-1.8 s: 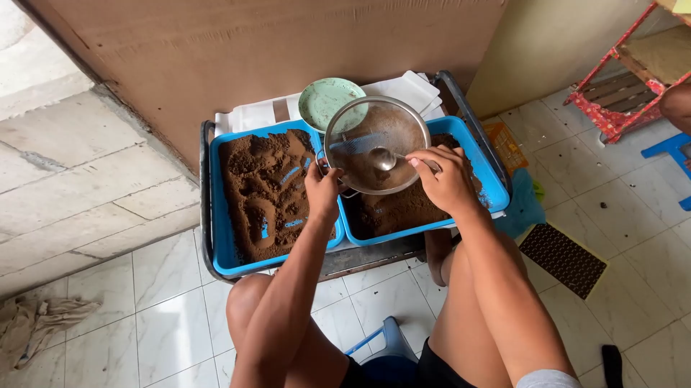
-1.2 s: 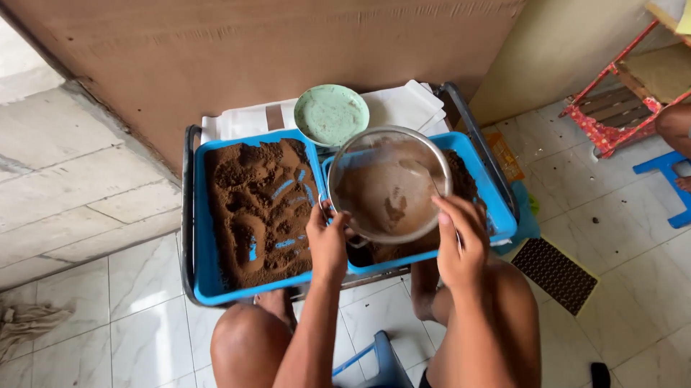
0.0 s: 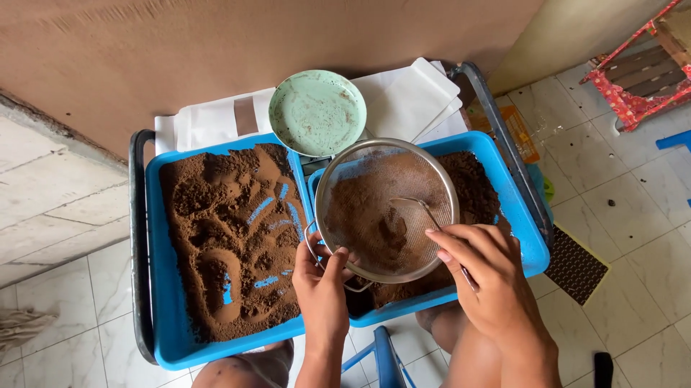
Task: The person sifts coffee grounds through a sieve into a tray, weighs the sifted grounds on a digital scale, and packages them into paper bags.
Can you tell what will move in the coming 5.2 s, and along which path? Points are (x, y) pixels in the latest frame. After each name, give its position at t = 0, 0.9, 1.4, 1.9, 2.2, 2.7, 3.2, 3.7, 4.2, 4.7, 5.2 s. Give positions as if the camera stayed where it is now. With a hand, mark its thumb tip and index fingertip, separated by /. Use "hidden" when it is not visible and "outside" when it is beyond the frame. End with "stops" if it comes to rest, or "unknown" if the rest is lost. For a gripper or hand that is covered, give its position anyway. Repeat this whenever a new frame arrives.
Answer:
metal spoon: (434, 224) (448, 223) (431, 242) (441, 226) (423, 240) (440, 238) (453, 227) (421, 253) (451, 241) (434, 243) (433, 247)
right hand: (450, 254)/(429, 234) (476, 252)/(463, 237) (454, 261)/(439, 255) (465, 250)/(451, 242) (450, 262)/(433, 259) (456, 255)/(446, 251) (472, 248)/(456, 244) (444, 270)/(428, 264) (461, 255)/(464, 252) (455, 263)/(437, 265) (458, 269)/(437, 276)

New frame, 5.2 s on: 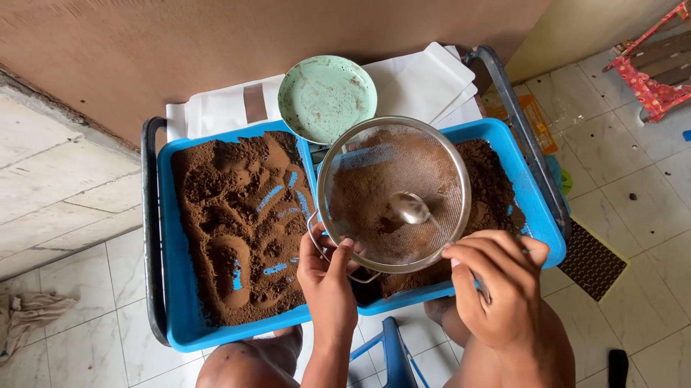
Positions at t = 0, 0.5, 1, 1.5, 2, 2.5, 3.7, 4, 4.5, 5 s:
round metal mesh sieve: (393, 195) (394, 194) (392, 195) (392, 195) (390, 193) (391, 191) (392, 195) (393, 193) (389, 193) (358, 193)
metal spoon: (441, 234) (451, 241) (434, 242) (439, 243) (443, 237) (437, 243) (452, 217) (456, 216) (464, 219) (452, 212)
left hand: (345, 240)/(330, 227) (345, 240)/(330, 227) (344, 241)/(328, 226) (343, 241)/(328, 227) (342, 240)/(328, 230) (341, 240)/(326, 230) (343, 241)/(330, 228) (342, 240)/(328, 228) (340, 240)/(328, 227) (314, 247)/(304, 241)
right hand: (466, 256)/(444, 263) (474, 260)/(453, 267) (454, 265)/(440, 267) (459, 263)/(444, 267) (466, 253)/(448, 254) (458, 261)/(444, 264) (477, 237)/(455, 233) (480, 238)/(457, 234) (487, 237)/(465, 238) (480, 242)/(461, 241)

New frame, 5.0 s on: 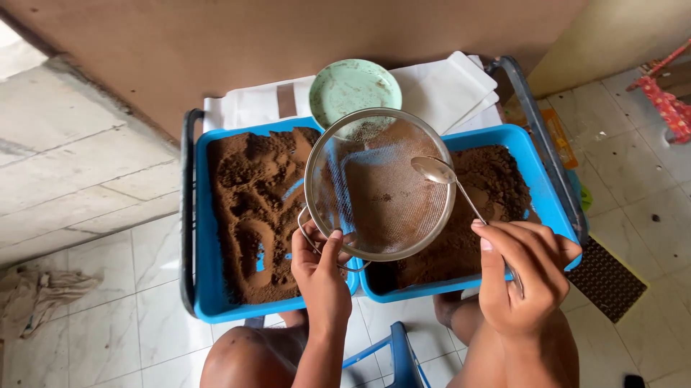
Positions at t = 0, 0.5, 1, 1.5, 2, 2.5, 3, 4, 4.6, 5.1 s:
round metal mesh sieve: (379, 184) (316, 183) (276, 206) (271, 201) (247, 198) (252, 204) (269, 206) (260, 210) (282, 183) (363, 147)
metal spoon: (469, 202) (415, 213) (422, 216) (424, 217) (345, 231) (310, 233) (294, 208) (319, 202) (515, 174) (619, 198)
left hand: (334, 232)/(325, 227) (284, 253)/(281, 258) (252, 274)/(256, 263) (243, 270)/(245, 261) (216, 264)/(213, 267) (227, 264)/(216, 264) (238, 264)/(229, 260) (229, 269)/(220, 263) (257, 250)/(240, 284) (332, 217)/(317, 234)
right hand: (494, 231)/(475, 229) (438, 240)/(420, 239) (445, 244)/(430, 243) (450, 245)/(433, 245) (384, 282)/(363, 268) (340, 265)/(318, 259) (315, 228)/(290, 225) (346, 228)/(324, 223) (555, 223)/(534, 196) (680, 221)/(635, 200)

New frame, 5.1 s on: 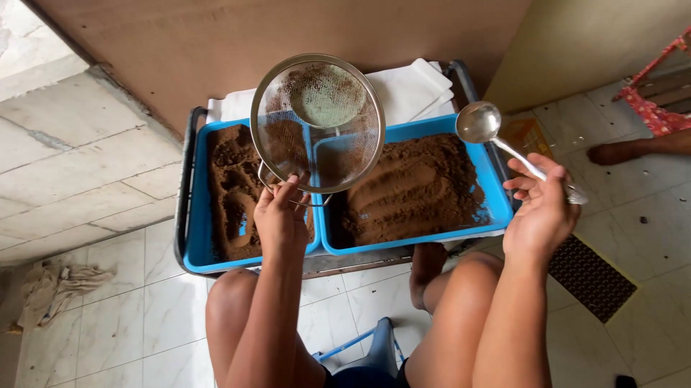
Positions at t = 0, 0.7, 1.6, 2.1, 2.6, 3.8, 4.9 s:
round metal mesh sieve: (317, 124) (211, 127) (230, 185) (220, 209) (219, 213) stops
metal spoon: (517, 156) (461, 167) (433, 168) (433, 171) (432, 171) (374, 140) (494, 167)
left hand: (293, 181)/(280, 194) (185, 169)/(175, 176) (180, 197)/(173, 196) (168, 220)/(167, 209) (167, 226)/(166, 214) (364, 155)/(386, 163) (334, 194)/(337, 169)
right hand: (558, 169)/(532, 159) (488, 170)/(468, 173) (455, 169)/(442, 171) (455, 170)/(443, 174) (454, 170)/(442, 174) (376, 140)/(371, 157) (527, 138)/(505, 163)

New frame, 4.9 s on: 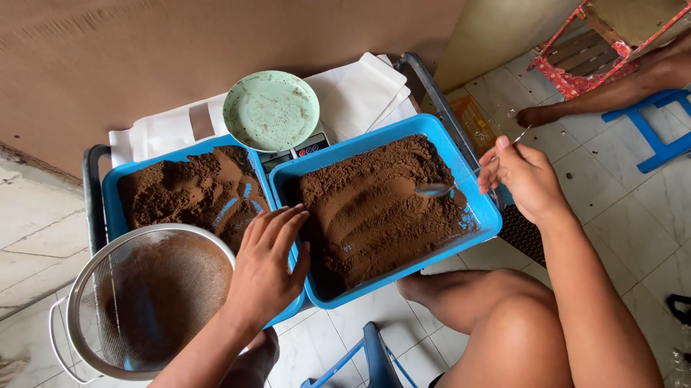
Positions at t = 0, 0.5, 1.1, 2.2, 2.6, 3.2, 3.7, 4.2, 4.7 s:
metal spoon: (472, 172) (456, 175) (437, 153) (441, 147) (338, 90) (274, 96) (278, 103) (372, 96) (434, 142)
left hand: (308, 245)/(306, 214) (319, 233)/(323, 201) (317, 235)/(319, 201) (299, 230)/(288, 196) (350, 260)/(343, 230) (357, 262)/(353, 228) (362, 263)/(358, 228) (337, 266)/(328, 224) (315, 251)/(314, 220)
right hand: (502, 139)/(482, 167) (486, 142)/(469, 161) (459, 132)/(445, 146) (472, 126)/(452, 140) (363, 64)/(350, 81) (288, 100)/(284, 99) (307, 117)/(285, 119) (392, 84)/(383, 92) (440, 130)/(446, 141)

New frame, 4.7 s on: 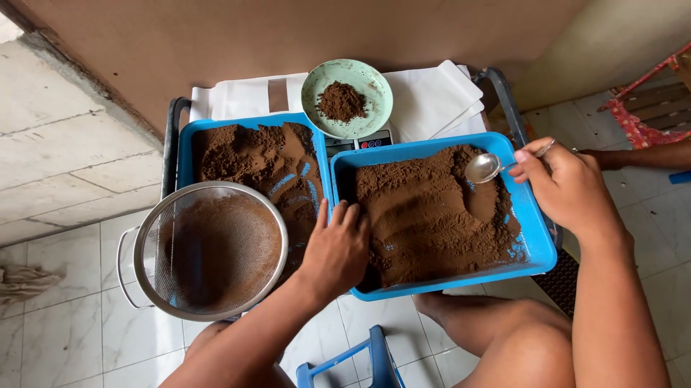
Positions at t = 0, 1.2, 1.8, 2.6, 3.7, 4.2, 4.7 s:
metal spoon: (511, 164) (490, 162) (479, 164) (495, 169) (493, 169) (495, 173) (488, 174)
blue plastic tray of sifted coffee grounds: (438, 216) (443, 232) (440, 223) stops
left hand: (363, 243)/(368, 213) (391, 318)/(382, 324) (390, 281)/(383, 252) (392, 183)/(364, 151) (414, 207)/(392, 174) (355, 224)/(362, 234) (356, 249)/(373, 228)
right hand: (522, 154)/(523, 166) (503, 165)/(504, 161) (490, 168)/(492, 166) (507, 175)/(509, 169) (504, 174)/(506, 170) (503, 179)/(507, 174) (494, 180)/(500, 175)

